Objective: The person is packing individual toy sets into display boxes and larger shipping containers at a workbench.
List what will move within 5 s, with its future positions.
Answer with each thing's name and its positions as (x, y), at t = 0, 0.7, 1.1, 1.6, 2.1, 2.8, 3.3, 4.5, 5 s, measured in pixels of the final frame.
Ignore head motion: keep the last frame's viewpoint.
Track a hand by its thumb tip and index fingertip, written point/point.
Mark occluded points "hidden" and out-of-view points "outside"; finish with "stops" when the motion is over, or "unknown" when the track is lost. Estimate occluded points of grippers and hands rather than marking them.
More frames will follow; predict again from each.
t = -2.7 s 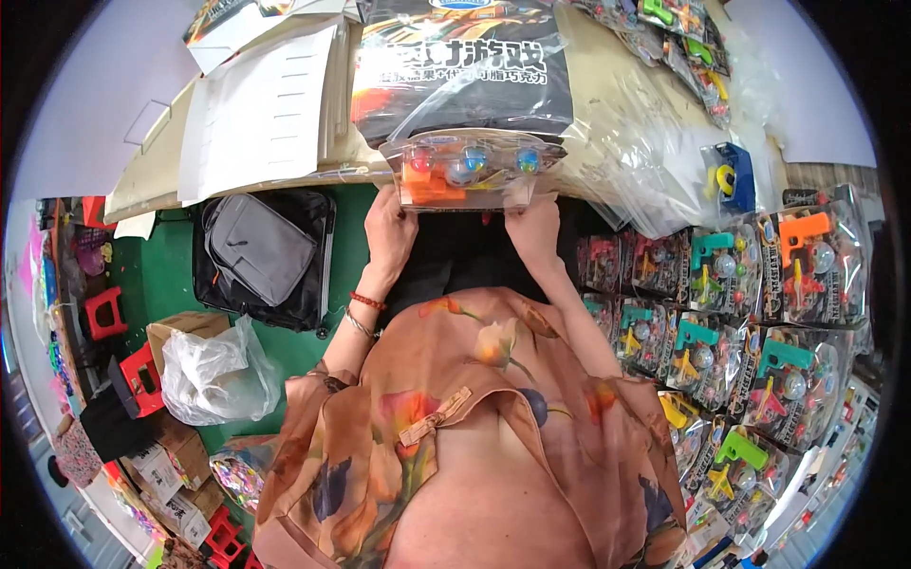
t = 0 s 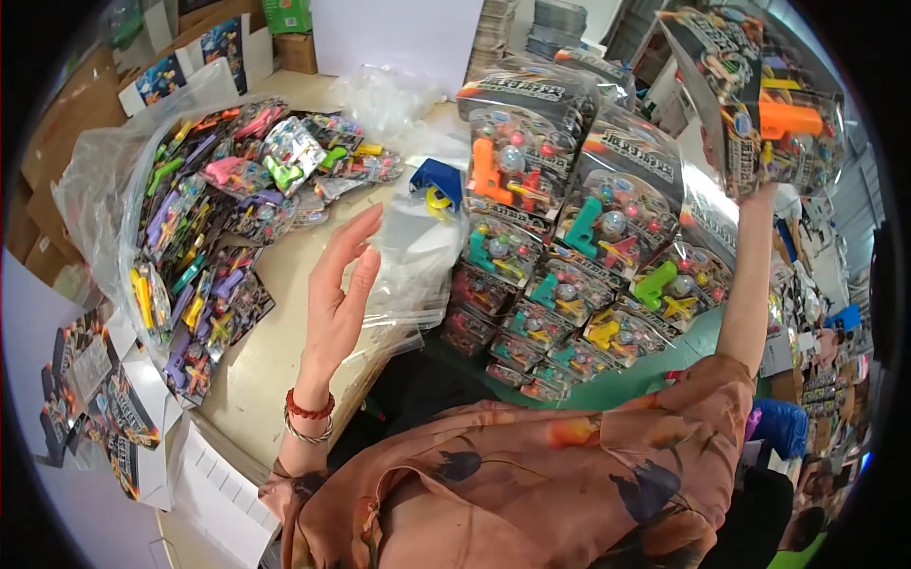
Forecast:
filled display box with orange toy gun: (762, 111) (754, 183) (740, 205) stops
folding display box with white interior: (131, 427) (131, 427) (131, 427) (131, 427) (131, 427) (131, 427) (131, 427) (106, 469) (153, 310)
left hand: (376, 254)/(379, 214) (379, 284)/(384, 248) (297, 352)/(298, 327) (289, 423)/(285, 408) (309, 429)/(305, 418) (361, 383)/(339, 361) (230, 441)/(214, 434) (92, 517)/(90, 504) (104, 413)/(74, 409)
right hand: (775, 34)/(764, 30) (790, 237)/(782, 230) (781, 342)/(815, 322) (330, 229)/(325, 221) (302, 229)/(294, 214) (353, 266)/(345, 246) (256, 315)/(248, 306) (165, 459)/(130, 446) (179, 258)/(163, 249)

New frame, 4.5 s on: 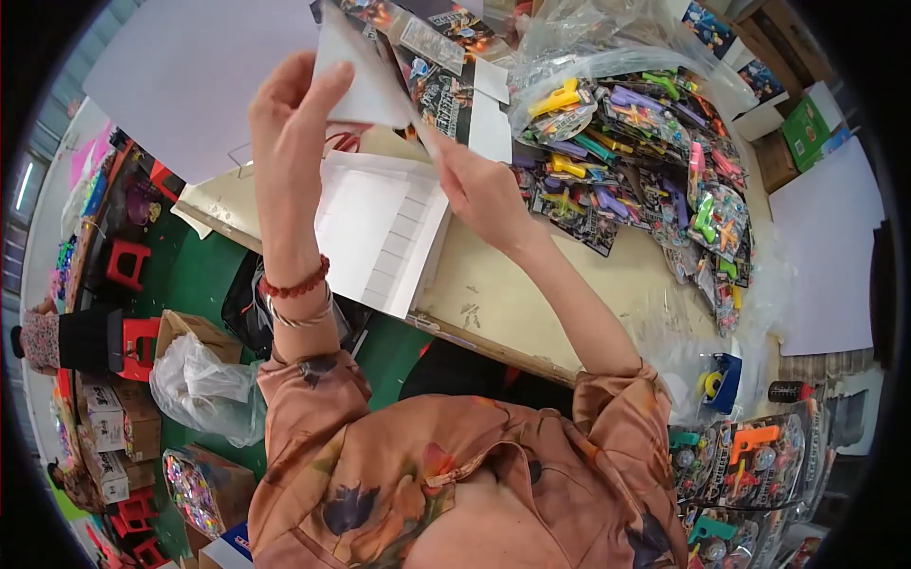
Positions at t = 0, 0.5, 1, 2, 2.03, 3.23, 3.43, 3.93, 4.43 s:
folding display box with white interior: (373, 78) (590, 132) (479, 297) (572, 303) (571, 303) (591, 326) (586, 327) (561, 311) (563, 314)
left hand: (342, 63)/(354, 60) (546, 109)/(532, 51) (499, 318)/(479, 278) (574, 282)/(579, 263) (573, 287)/(579, 267) (505, 301)/(525, 302) (501, 300)/(526, 301) (486, 256)/(511, 258) (528, 236)/(520, 237)
right hand: (444, 173)/(447, 123) (696, 195)/(695, 170) (571, 240)/(551, 230) (635, 327)/(638, 298) (636, 324)/(641, 297) (612, 391)/(648, 340) (576, 380)/(614, 316) (562, 369)/(597, 308) (551, 366)/(577, 314)

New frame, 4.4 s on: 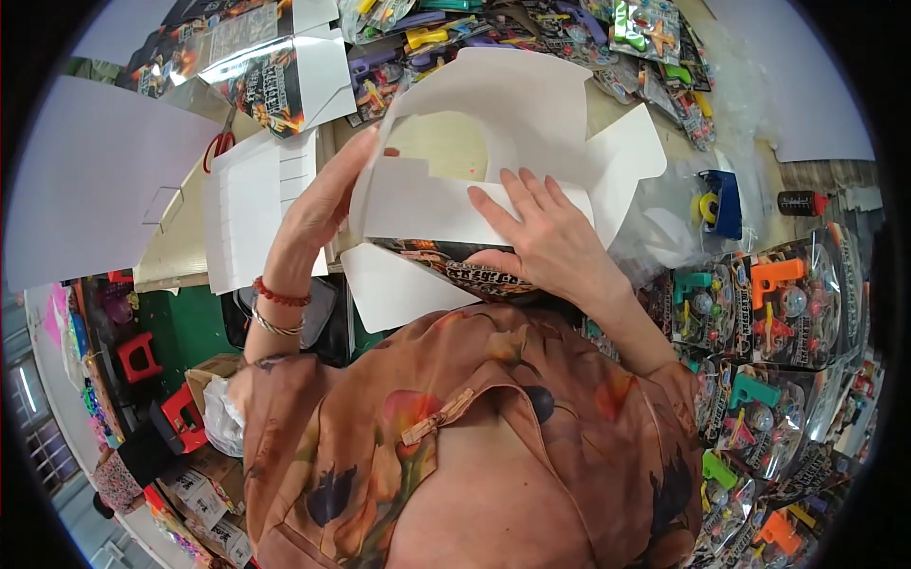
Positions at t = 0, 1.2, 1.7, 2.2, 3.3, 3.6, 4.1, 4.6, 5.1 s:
folding display box with white interior: (477, 192) (465, 212) (466, 217) (471, 213) (474, 164) (475, 149) (402, 144) (430, 127) (430, 127)
white slotted cardboard insert: (256, 206) (256, 206) (256, 206) (256, 206) (256, 206) (256, 206) (256, 206) (254, 214) (216, 227)
left hand: (372, 139)/(389, 136) (409, 182)/(370, 139) (389, 198)/(372, 128) (411, 271)/(406, 211) unknown
right hand: (475, 260)/(480, 190) (537, 181)/(533, 125) (506, 203)/(513, 110) (507, 198)/(506, 120) (661, 97)/(647, 86) (640, 148)/(638, 137) (580, 155)/(578, 142) (450, 180)/(436, 172) (408, 207)/(393, 200)

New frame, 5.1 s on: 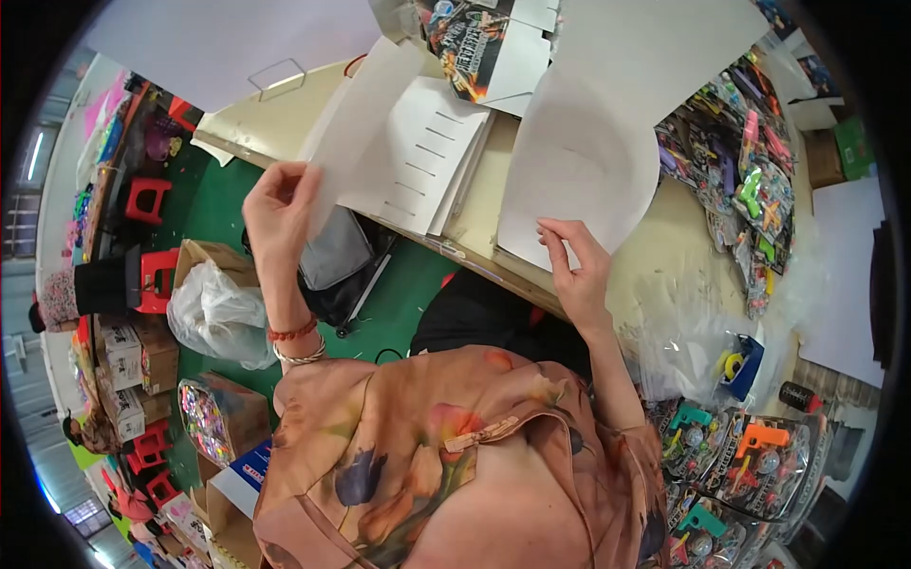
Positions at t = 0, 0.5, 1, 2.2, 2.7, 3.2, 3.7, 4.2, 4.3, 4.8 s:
folding display box with white interior: (581, 171) (581, 171) (581, 171) (581, 171) (581, 171) (581, 171) (581, 171) (581, 171) (581, 171) (560, 173)
white slotted cardboard insert: (356, 128) (309, 117) (506, 153) (571, 196) (575, 205) (567, 207) (563, 206) (559, 209) (556, 208) (544, 198)
left hand: (320, 170)/(318, 171) (289, 144)/(292, 159) (338, 171)/(319, 134) (537, 211)/(534, 169) (549, 201)/(540, 187) (531, 229)/(552, 198) (533, 204)/(547, 161) (525, 201)/(535, 167) (530, 204)/(540, 169) (563, 231)/(564, 193)
right hand: (551, 234)/(546, 222) (559, 242)/(557, 225) (571, 221)/(594, 168) (598, 201)/(609, 192) (607, 201)/(627, 198) (586, 212)/(619, 193) (592, 223)/(603, 191) (602, 230)/(612, 200) (599, 229)/(607, 199) (675, 295)/(691, 279)

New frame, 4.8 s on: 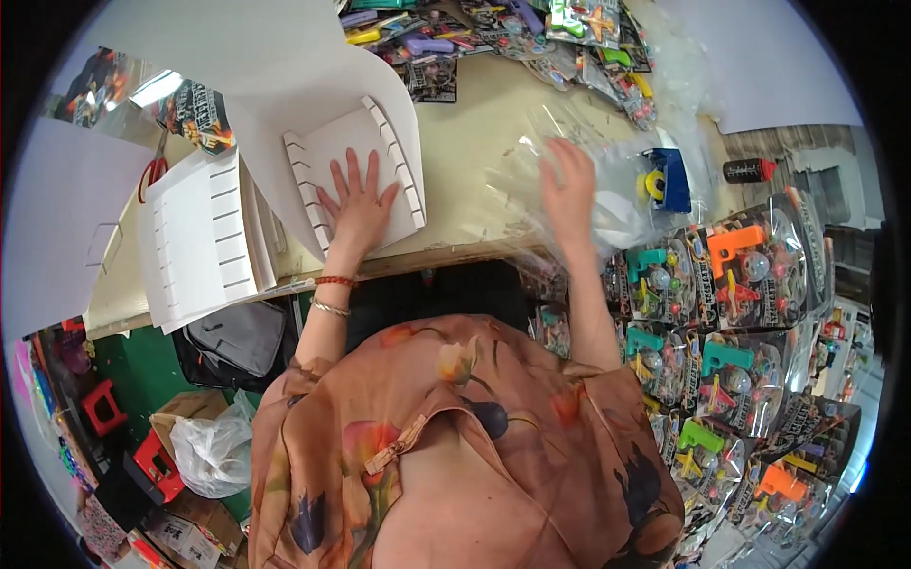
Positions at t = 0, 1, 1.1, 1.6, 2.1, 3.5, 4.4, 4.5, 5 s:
purple toy gun packs with orange plane: hidden outside outside outside outside (537, 166) (542, 176) (487, 162) (323, 104)
left hand: (394, 187)/(371, 152) (348, 244)/(349, 228) (400, 241)/(404, 221) (463, 7)/(447, 6) (386, 2)/(377, 11) (465, 146)/(467, 136) (449, 200)/(438, 169) (388, 184)/(348, 153) (332, 121)/(302, 119)
right hand: (539, 168)/(546, 142) (446, 99)/(454, 33) (447, 98)/(459, 29) outside outside (632, 157)/(589, 137) (607, 199)/(624, 183) (616, 174)/(641, 158) (382, 57)/(358, 48)

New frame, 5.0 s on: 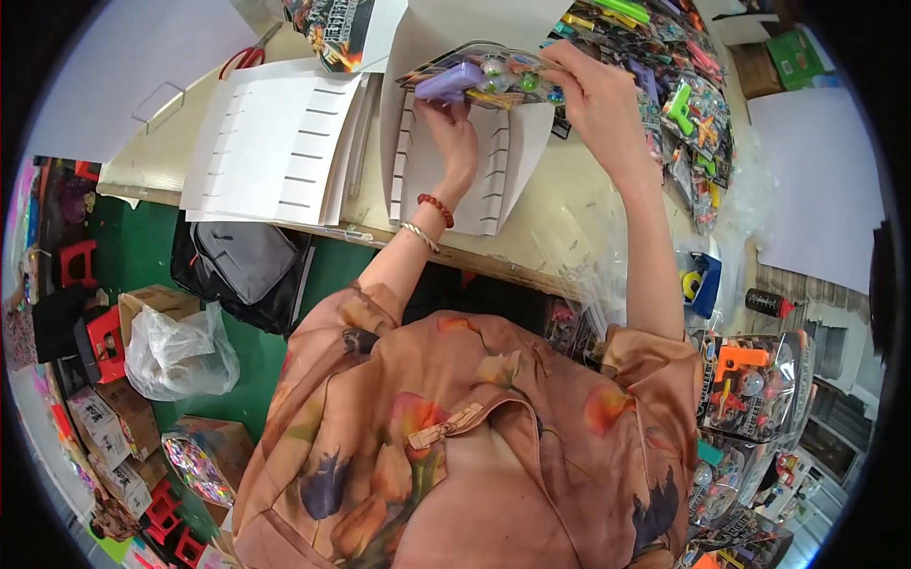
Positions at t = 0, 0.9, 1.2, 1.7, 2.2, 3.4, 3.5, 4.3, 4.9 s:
purple toy gun packs with orange plane: (481, 81) (487, 82) (478, 77) (463, 76) (467, 66) stops
pink toy gun blister pack: (644, 142) (644, 142) (644, 142) (644, 142) (649, 141) (624, 226) (624, 234) (627, 186) (502, 67)
purple toy gun blister pack: (580, 90) (580, 90) (580, 90) (580, 90) (580, 90) (627, 202) (632, 216) (622, 214) (490, 94)
left hand: (457, 97)/(430, 80) (443, 98)/(442, 84) (445, 101)/(448, 95) (480, 149)/(441, 122) (585, 172)/(581, 153) (573, 207)/(566, 148) (565, 213)/(565, 152) (539, 193)/(551, 157) (496, 126)/(484, 114)
right hand: (562, 75)/(550, 56) (559, 72)/(540, 58) (531, 60)/(503, 39) (488, 53)/(474, 36) (619, 147)/(654, 129) (700, 259)/(700, 233) (698, 258)/(703, 235) (704, 228)/(718, 217) (575, 80)/(549, 56)

